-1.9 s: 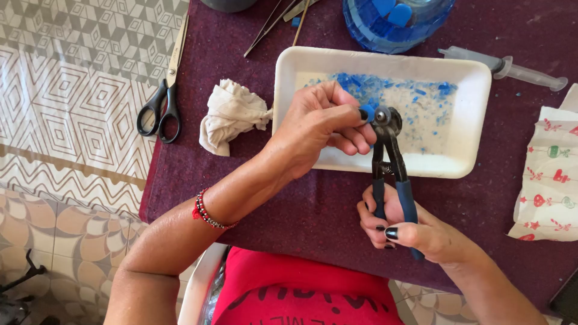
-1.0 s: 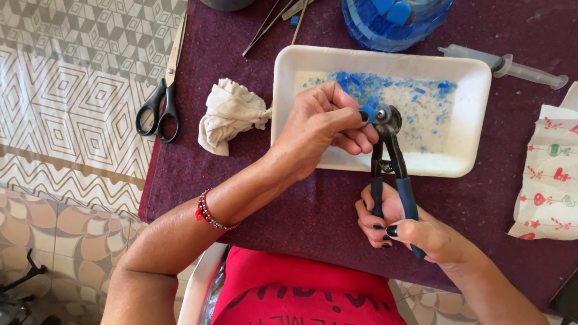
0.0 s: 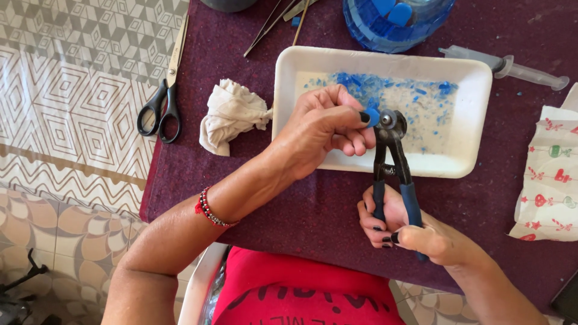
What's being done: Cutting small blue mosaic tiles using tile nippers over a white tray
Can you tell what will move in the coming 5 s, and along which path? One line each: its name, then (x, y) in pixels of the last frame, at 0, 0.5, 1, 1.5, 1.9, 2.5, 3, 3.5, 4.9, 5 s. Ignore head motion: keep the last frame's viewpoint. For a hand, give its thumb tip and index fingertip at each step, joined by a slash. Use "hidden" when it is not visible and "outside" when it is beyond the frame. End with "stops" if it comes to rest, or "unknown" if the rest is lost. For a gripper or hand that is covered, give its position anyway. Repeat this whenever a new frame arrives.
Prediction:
left hand: (365, 122)/(355, 115) (363, 124)/(352, 117) (365, 118)/(351, 118) (361, 125)/(352, 116) (366, 123)/(353, 115) (371, 117)/(380, 106) (366, 117)/(360, 105) (363, 123)/(357, 107) stops
right hand: (393, 235)/(370, 217) (397, 233)/(369, 216) (391, 232)/(370, 214) (392, 231)/(375, 216) (406, 237)/(379, 216) (419, 234)/(380, 212) (418, 235)/(377, 211) (406, 233)/(379, 214) (391, 233)/(382, 214) (394, 236)/(379, 213)

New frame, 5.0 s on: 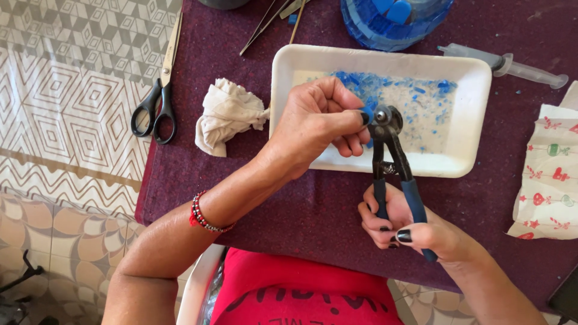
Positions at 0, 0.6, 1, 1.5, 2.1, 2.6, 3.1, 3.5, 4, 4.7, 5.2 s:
tile nippers with blue handles: (391, 160) (391, 155) (412, 153) (396, 159) (392, 160) (392, 162) (392, 160) (392, 162) (390, 161) (403, 156) (398, 158)
left hand: (362, 122)/(356, 108) (365, 116)/(357, 106) (369, 106)/(369, 102) (367, 111)/(375, 105) (365, 114)/(372, 107) (363, 116)/(372, 110) (363, 115)/(375, 109) (359, 118)/(377, 109) (360, 117)/(377, 110) (363, 105)/(367, 97) (368, 111)/(363, 101)
right hand: (394, 237)/(378, 213) (391, 223)/(381, 212) (405, 231)/(390, 206) (403, 235)/(381, 211) (400, 236)/(378, 214) (403, 234)/(381, 216) (396, 237)/(381, 216) (402, 238)/(378, 217) (398, 234)/(378, 217) (405, 227)/(385, 209) (403, 231)/(383, 210)

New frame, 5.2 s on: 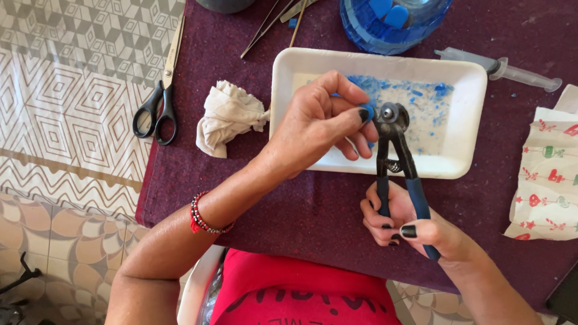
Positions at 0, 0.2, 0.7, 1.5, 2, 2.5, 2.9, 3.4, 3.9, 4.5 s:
tile nippers with blue handles: (396, 159) (394, 160) (391, 160) (389, 161) (417, 156) (412, 153) (414, 152) (411, 153) (401, 157) (393, 160)
small rounded blue tile: (367, 113) (369, 118) (369, 119) (368, 118) (359, 92) (358, 83) (362, 91) (366, 104) (372, 108) (368, 115)
left hand: (366, 113)/(361, 103) (364, 121)/(359, 109) (361, 125)/(360, 112) (361, 123)/(361, 111) (355, 102)/(372, 79) (340, 85)/(366, 70) (358, 100)/(367, 79) (366, 110)/(369, 101) (367, 109)/(376, 99) (365, 116)/(365, 108)
right hand: (401, 230)/(381, 211) (398, 233)/(380, 213) (395, 232)/(380, 212) (393, 236)/(379, 214) (419, 233)/(396, 209) (417, 230)/(392, 207) (418, 230)/(393, 207) (414, 228)/(390, 206) (405, 232)/(384, 210) (398, 233)/(381, 212)

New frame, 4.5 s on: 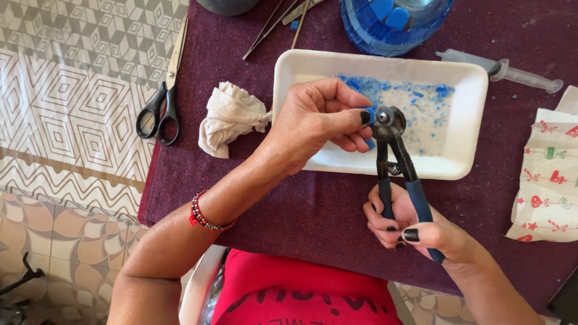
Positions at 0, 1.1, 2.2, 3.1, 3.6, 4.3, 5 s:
tile nippers with blue handles: (395, 161) (391, 161) (388, 162) (410, 156) (422, 156) (427, 162) (373, 125)
small rounded blue tile: (369, 116) (368, 117) (367, 118) (372, 111) (366, 98) (354, 75) (360, 80)
left hand: (366, 117)/(367, 109) (366, 119)/(362, 112) (365, 120)/(362, 113) (366, 110)/(372, 102) (363, 107)/(368, 70) (338, 69)/(352, 67) (352, 87)/(354, 75)
right hand: (399, 233)/(383, 212) (399, 233)/(380, 216) (393, 230)/(378, 217) (415, 226)/(398, 213) (422, 232)/(403, 210) (408, 204)/(451, 136) (373, 175)/(410, 106)

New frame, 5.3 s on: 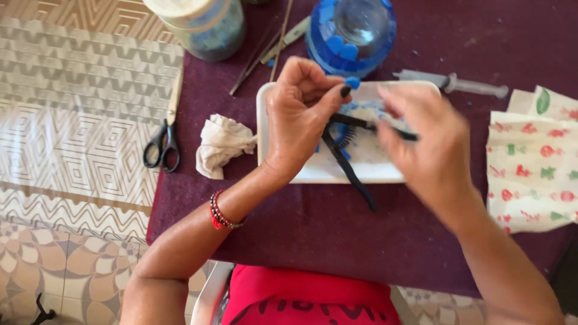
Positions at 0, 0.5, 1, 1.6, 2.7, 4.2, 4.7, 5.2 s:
tile nippers with blue handles: (348, 140) (348, 140) (348, 140) (348, 140) (348, 140) (355, 135) (416, 107) (381, 125)
small rounded blue tile: (352, 83) (367, 52) (369, 54) (337, 40) stops
small square blue tile: (299, 151) (299, 151) (299, 151) (299, 151) (299, 151) hidden hidden (325, 95)
left hand: (345, 88)/(321, 87) (342, 71)/(333, 60) (342, 76)/(349, 68) (331, 68)/(332, 53) (331, 66)/outside (298, 144)/(299, 123) (342, 113)/(341, 112) (324, 104)/(328, 93)
right hand: (380, 115)/(379, 90) (376, 43)/(373, 43) (378, 47)/(377, 32) (401, 35)/(395, 27) (371, 95)/(415, 27) (376, 183)/(393, 128) (408, 149)/(413, 130) (395, 177)/(380, 168)

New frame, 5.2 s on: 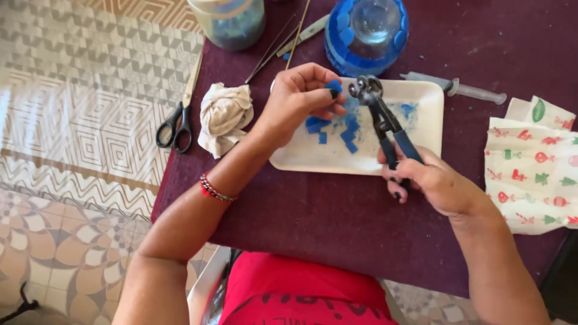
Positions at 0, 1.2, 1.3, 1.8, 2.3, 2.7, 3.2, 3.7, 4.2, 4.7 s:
tile nippers with blue handles: (383, 122) (365, 145) (365, 145) (367, 144) (374, 142) (369, 143) (369, 145) (367, 148) stops
small square blue tile: (334, 88) (337, 110) (338, 110) (339, 107) (343, 102) (339, 104) (339, 108) (338, 112) stops
left hand: (332, 95)/(337, 86) (332, 117)/(334, 105) (333, 116)/(334, 105) (333, 116)/(334, 102) (340, 108)/(336, 101) (339, 108)/(336, 100) (339, 112)/(337, 104) (336, 119)/(342, 109) (332, 122)/(334, 108) (333, 122)/(333, 108)
right hand: (394, 170)/(381, 162) (375, 189)/(359, 188) (375, 187)/(356, 187) (380, 192)/(355, 187) (385, 192)/(361, 184) (381, 191)/(359, 185) (380, 192)/(365, 187) (375, 199)/(362, 191) (379, 193)/(364, 193) (377, 199)/(362, 194)

